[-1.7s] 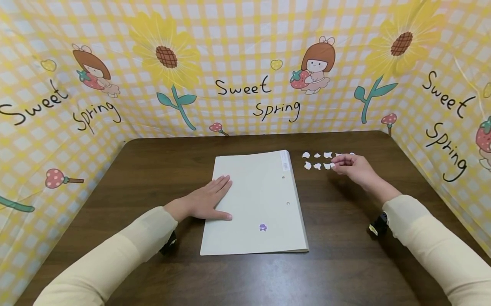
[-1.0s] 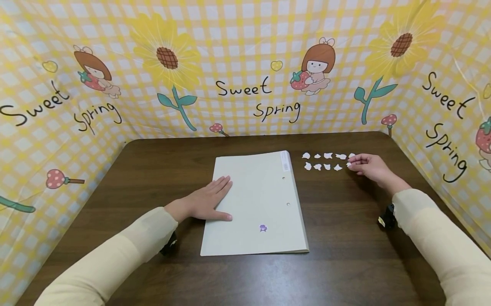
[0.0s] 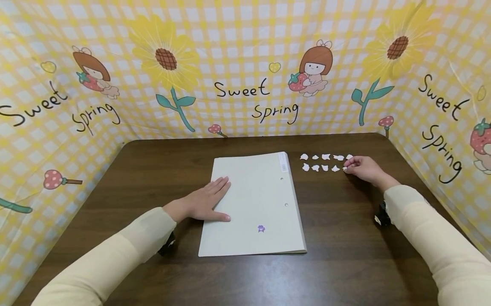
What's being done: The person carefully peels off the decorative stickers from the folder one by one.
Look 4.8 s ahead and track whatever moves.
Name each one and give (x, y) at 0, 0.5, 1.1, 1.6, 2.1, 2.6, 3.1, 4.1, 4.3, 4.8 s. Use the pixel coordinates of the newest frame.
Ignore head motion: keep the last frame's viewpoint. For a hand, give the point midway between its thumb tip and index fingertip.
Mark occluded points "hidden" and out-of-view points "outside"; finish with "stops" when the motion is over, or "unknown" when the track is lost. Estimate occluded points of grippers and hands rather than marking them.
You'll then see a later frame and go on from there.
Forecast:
right hand: (335, 168) (334, 169) (335, 169) (333, 165) (312, 172) (281, 184) (259, 204) (253, 228) stops

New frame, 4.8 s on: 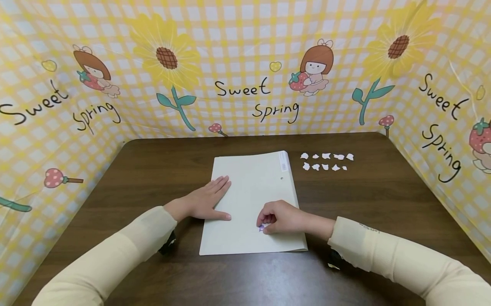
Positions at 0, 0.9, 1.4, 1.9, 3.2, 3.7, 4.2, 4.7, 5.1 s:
purple sticker with white back: (262, 228) (262, 227) (262, 228) (261, 227) (271, 213) (284, 196) (306, 170) (331, 163) (347, 162)
right hand: (253, 228) (254, 229) (254, 229) (252, 227) (264, 212) (275, 194) (299, 172) (323, 163) (337, 163)

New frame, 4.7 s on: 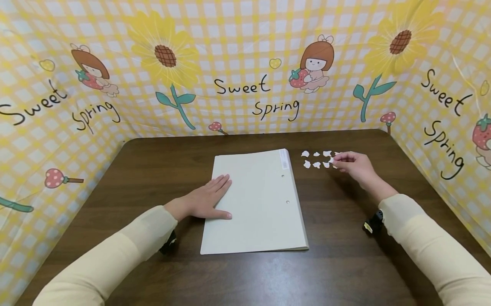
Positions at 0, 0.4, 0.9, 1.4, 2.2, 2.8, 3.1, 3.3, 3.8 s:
purple sticker with white back: (332, 161) (348, 160) (356, 163) stops
right hand: (323, 161) (338, 161) (344, 163) stops

